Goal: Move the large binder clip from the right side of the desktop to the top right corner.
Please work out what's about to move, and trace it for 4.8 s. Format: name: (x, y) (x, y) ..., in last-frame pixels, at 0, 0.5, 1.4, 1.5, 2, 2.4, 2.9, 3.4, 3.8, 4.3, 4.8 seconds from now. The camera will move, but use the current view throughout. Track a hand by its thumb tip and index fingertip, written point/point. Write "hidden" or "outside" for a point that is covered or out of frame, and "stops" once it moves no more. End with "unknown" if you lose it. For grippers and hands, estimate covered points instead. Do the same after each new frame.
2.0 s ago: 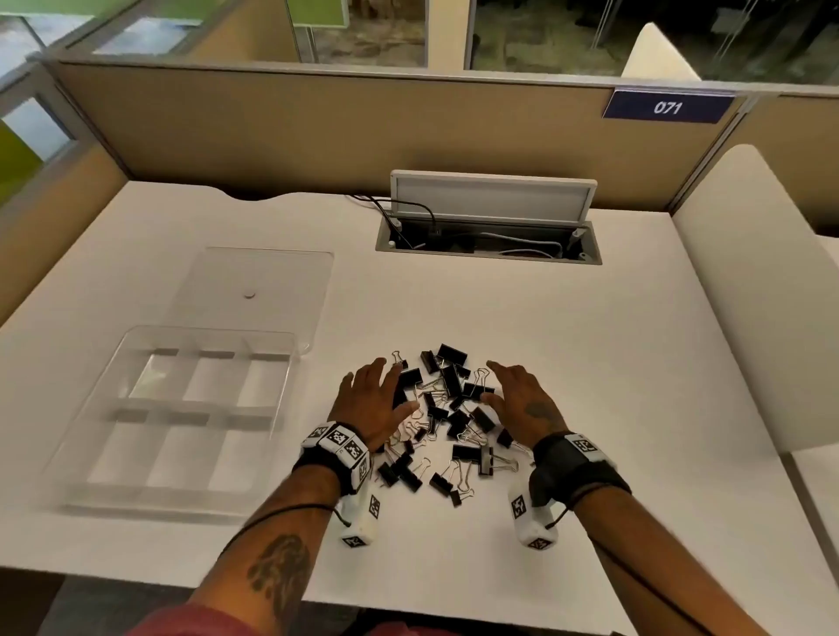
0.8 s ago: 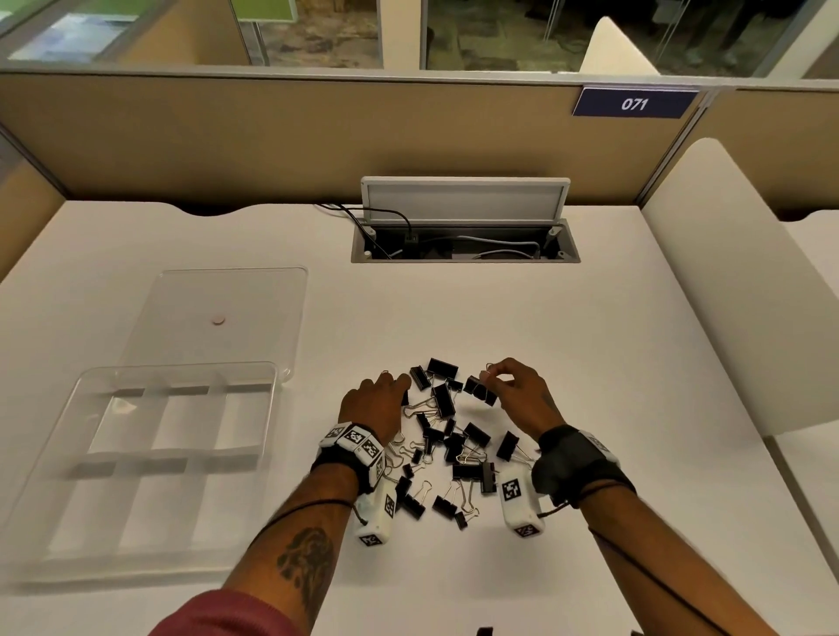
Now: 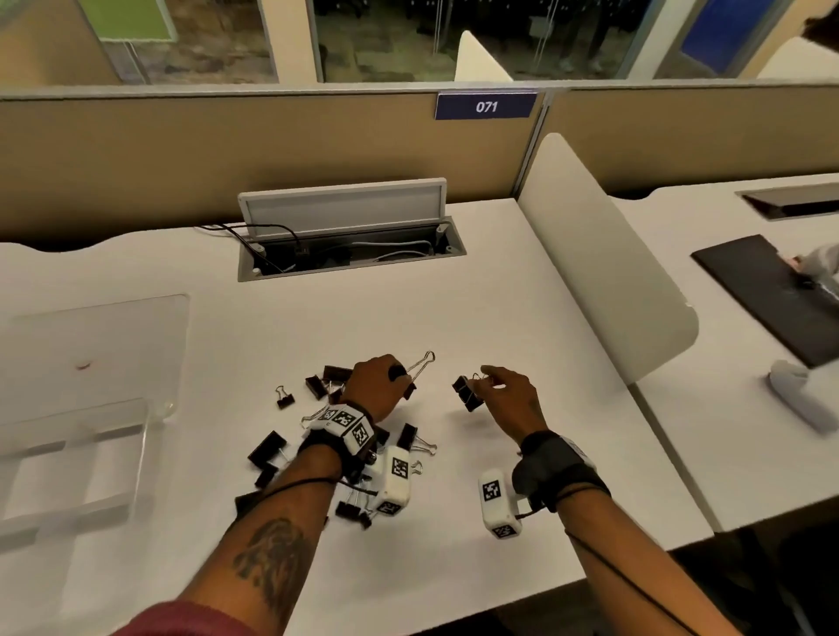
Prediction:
large black binder clip: (401, 379) (512, 408) (515, 380) (513, 371) (518, 364) stops
large black binder clip: (468, 392) (551, 408) (541, 364) (539, 361) stops
large black binder clip: (266, 449) (266, 449) (266, 449) (266, 449) (266, 449) (266, 449) (270, 446) (274, 444) (279, 438) (327, 362) (470, 344)
large black binder clip: (344, 403) (344, 403) (344, 403) (344, 403) (344, 403) (344, 403) (344, 403) (344, 403) (351, 378) (437, 361) (593, 338)
left hand: (406, 377)/(402, 381) (520, 405)/(506, 401) (517, 377)/(501, 367) (518, 374)/(502, 362) (528, 376)/(501, 342) (434, 386)/(415, 332) (287, 438)/(270, 396) (271, 435)/(247, 432) (279, 445)/(271, 433) (339, 363)/(327, 354) (477, 337)/(466, 339)
right hand: (472, 380)/(481, 370) (563, 395)/(569, 388) (552, 351)/(553, 351) (550, 347)/(550, 350) (547, 344)/(557, 333) (452, 361)/(472, 322) (345, 408)/(345, 374) (342, 423)/(343, 386) (343, 390)/(351, 372) (432, 367)/(438, 350) (589, 340)/(591, 335)

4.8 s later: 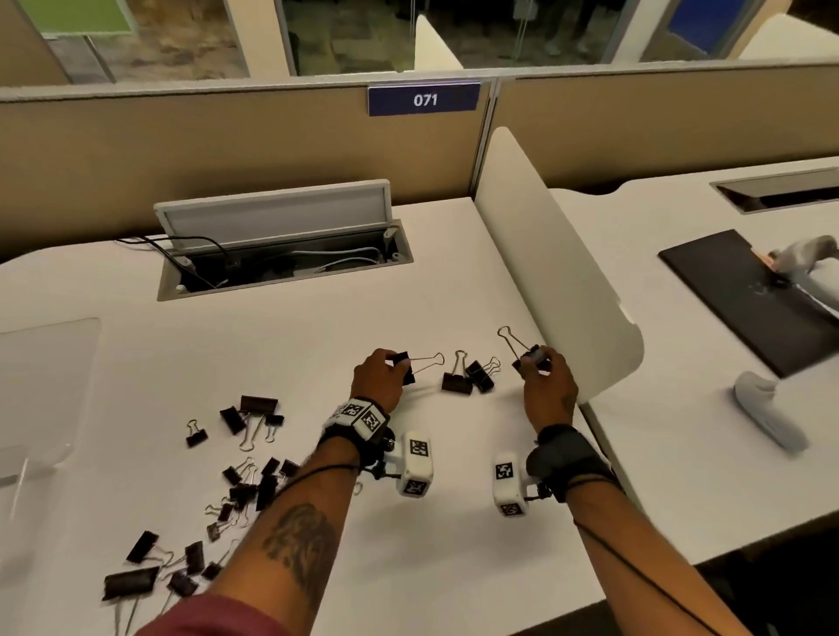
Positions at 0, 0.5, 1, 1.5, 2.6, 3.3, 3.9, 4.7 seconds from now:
large black binder clip: (402, 367) (431, 367) stops
large black binder clip: (532, 359) (516, 371) (509, 374) (503, 377) stops
large black binder clip: (130, 584) (130, 584) (130, 584) (130, 584) (136, 581) (120, 537) (320, 410) (457, 359)
large black binder clip: (258, 405) (258, 405) (258, 405) (258, 405) (258, 414) (270, 400) (426, 388) (508, 356)
left hand: (408, 360)/(399, 361) (437, 366)/(424, 367) (429, 371)/(397, 338) (254, 435)/(210, 387) (149, 592)/(108, 564) (130, 548)/(108, 527) (325, 422)/(316, 390) (459, 368)/(453, 344)
right hand: (529, 361)/(533, 355) (509, 370)/(516, 364) (492, 354)/(519, 328) (301, 399)/(326, 348) (280, 429)/(240, 398) (253, 418)/(274, 383) (417, 403)/(434, 376) (497, 359)/(505, 354)

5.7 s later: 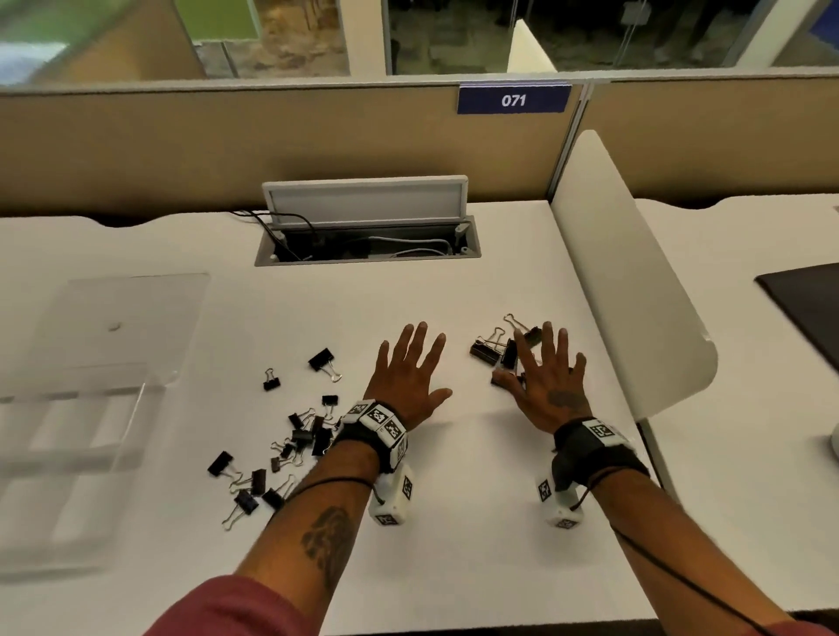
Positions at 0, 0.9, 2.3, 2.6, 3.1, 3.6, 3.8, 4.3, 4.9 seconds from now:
medium black binder clip: hidden hidden (514, 446) (546, 464) (546, 468) stops
medium black binder clip: hidden (360, 441) (560, 453) (589, 467) (563, 478) stops
medium black binder clip: (347, 429) (347, 429) (347, 429) (347, 429) (347, 429) (347, 429) (347, 429) (347, 429) (376, 421)
left hand: (446, 389)/(435, 335) (307, 433)/(296, 387) (518, 464)/(511, 436) (556, 487)/(541, 450) (529, 465)/(514, 413) (355, 446)/(344, 389) (323, 445)/(313, 389) (306, 408)/(302, 357) (307, 383)/(338, 359)
right hand: (497, 373)/(517, 334) (361, 448)/(373, 416) (548, 463)/(559, 435) (578, 484)/(576, 436) (535, 455)/(552, 410) (364, 455)/(385, 388) (336, 459)/(352, 396) (368, 445)/(334, 411) (372, 435)/(375, 411)

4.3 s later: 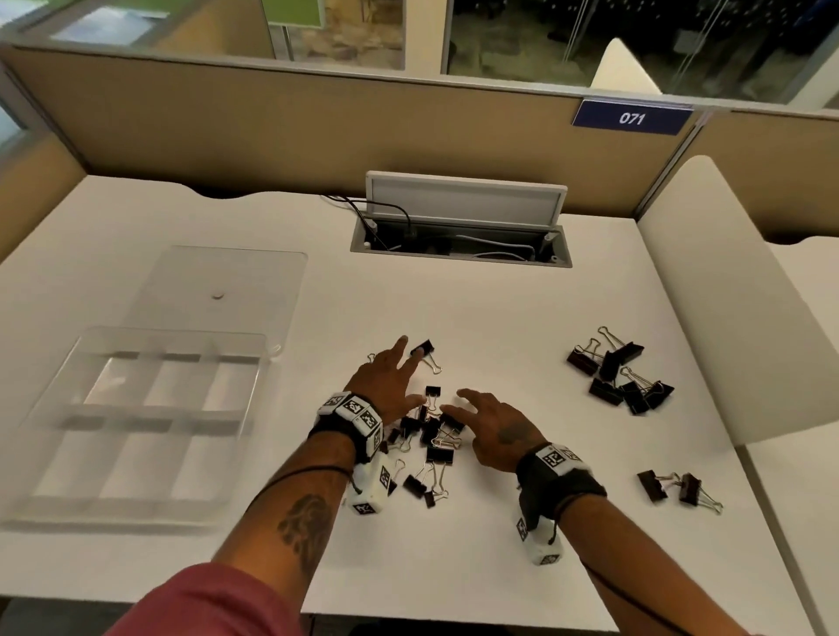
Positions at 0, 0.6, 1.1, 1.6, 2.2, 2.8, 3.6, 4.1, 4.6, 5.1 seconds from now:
medium black binder clip: (422, 350) (431, 347) (416, 357) (452, 377) (607, 464) (614, 486) stops
medium black binder clip: (452, 421) (487, 416) (478, 417) (510, 428) (678, 488) (678, 492) stops
medium black binder clip: (439, 455) (439, 455) (439, 455) (439, 455) (439, 455) (439, 455) (439, 455) (439, 455) (455, 454) (478, 432)
left hand: (423, 396)/(419, 345) (413, 371)/(441, 351) (404, 372)/(408, 353) (456, 390)/(447, 369) (628, 482)/(598, 450) (642, 493)/(616, 444) (455, 461)/(437, 405) (414, 451)/(399, 410) (419, 447)/(431, 414) (423, 440)/(431, 413)
right hand: (481, 439)/(447, 402) (489, 429)/(486, 407) (475, 420)/(468, 411) (500, 440)/(507, 432) (673, 497)/(676, 480) (656, 497)/(663, 460) (474, 468)/(482, 415) (439, 456)/(444, 427) (456, 461)/(457, 448) (477, 443)/(475, 432)

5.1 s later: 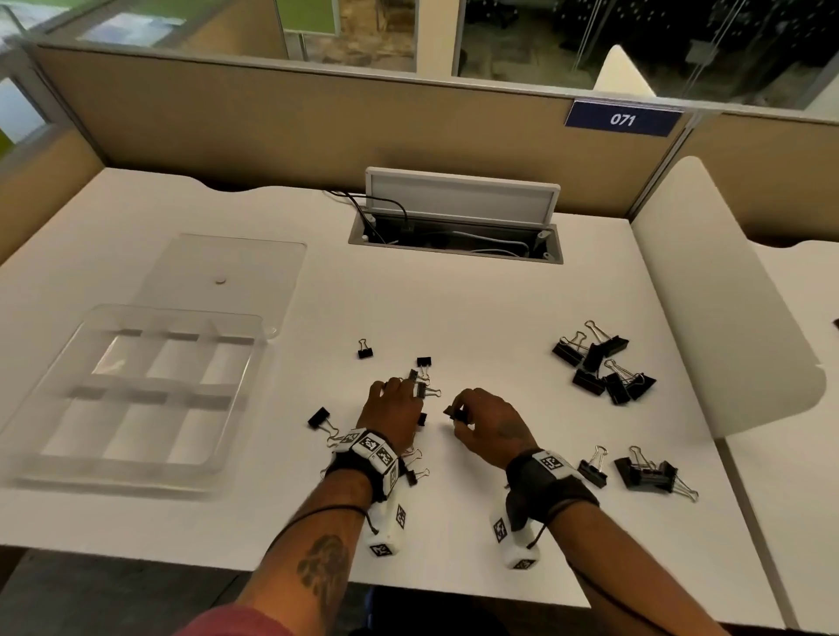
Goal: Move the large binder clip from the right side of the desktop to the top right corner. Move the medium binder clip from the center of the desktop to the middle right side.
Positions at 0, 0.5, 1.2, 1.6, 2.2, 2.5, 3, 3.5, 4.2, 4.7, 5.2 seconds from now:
medium black binder clip: (421, 420) (458, 406) (582, 458) (624, 491) stops
medium black binder clip: (459, 413) (507, 416) (659, 477) (660, 491) (659, 499) stops
smaller black binder clip: (319, 418) (319, 418) (319, 418) (319, 418) (319, 418) (319, 418) (319, 418) (318, 417) (318, 415) (312, 437) (332, 403)
smaller black binder clip: hidden hidden hidden hidden hidden hidden hidden hidden hidden (349, 444) (408, 404)
left hand: (407, 420)/(416, 395) (462, 403)/(462, 398) (591, 458)/(583, 453) (636, 487)/(621, 472) (641, 476)/(612, 444) (603, 463)/(596, 402) (466, 440)/(452, 384) (341, 423)/(323, 379) (298, 446)/(332, 411) (293, 442)/(309, 428) (334, 406)/(340, 381)
right hand: (457, 423)/(455, 412) (508, 420)/(508, 412) (677, 490)/(670, 476) (675, 502)/(669, 487) (674, 482)/(679, 466) (629, 462)/(656, 422) (491, 438)/(504, 388) (405, 449)/(400, 422) (349, 454)/(347, 443) (353, 450)/(346, 437) (410, 415)/(414, 389)

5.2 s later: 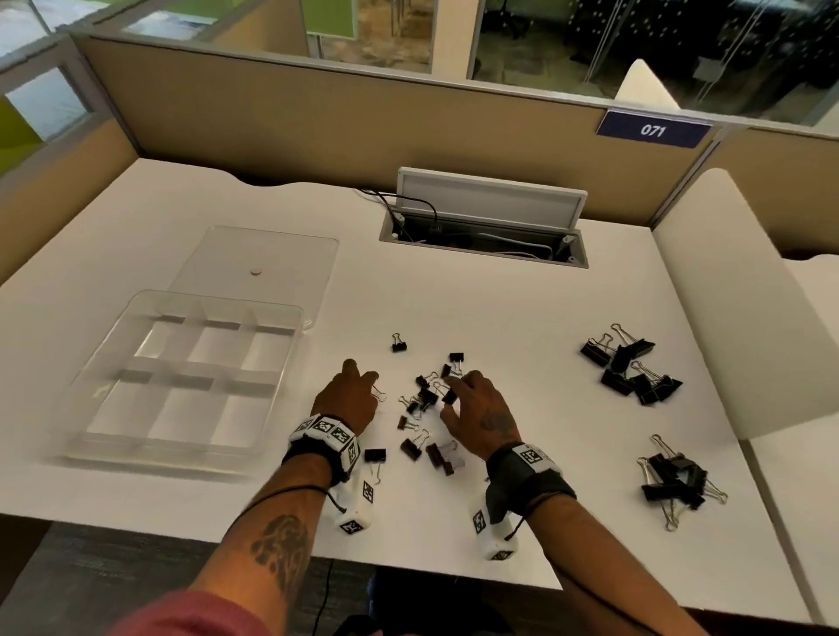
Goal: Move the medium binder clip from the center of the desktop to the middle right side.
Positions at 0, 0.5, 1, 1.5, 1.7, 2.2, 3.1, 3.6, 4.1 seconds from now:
smaller black binder clip: (372, 393) (524, 398) (550, 411) (547, 420) stops
smaller black binder clip: (450, 396) (571, 410) stops
smaller black binder clip: (375, 455) (375, 455) (375, 455) (374, 456) (374, 457) (374, 458) (465, 420) (572, 426) (568, 435)
smaller black binder clip: (435, 455) (435, 455) (435, 455) (435, 455) (435, 455) (434, 454) (565, 424) (578, 421) hidden
left hand: (376, 396)/(380, 373) (535, 406)/(515, 395) (564, 417)/(543, 393) (458, 405)/(435, 360) (419, 413)/(400, 368) (383, 465)/(365, 426) (460, 426)/(459, 406) (555, 431)/(552, 418) (517, 423)/(505, 383)
right hand: (451, 407)/(453, 382) (567, 423)/(574, 393) (571, 418)/(573, 390) (467, 427)/(476, 381) (441, 444)/(451, 395) (429, 465)/(430, 444) (555, 436)/(568, 425) (572, 428)/(583, 425) (553, 415)/(567, 377)

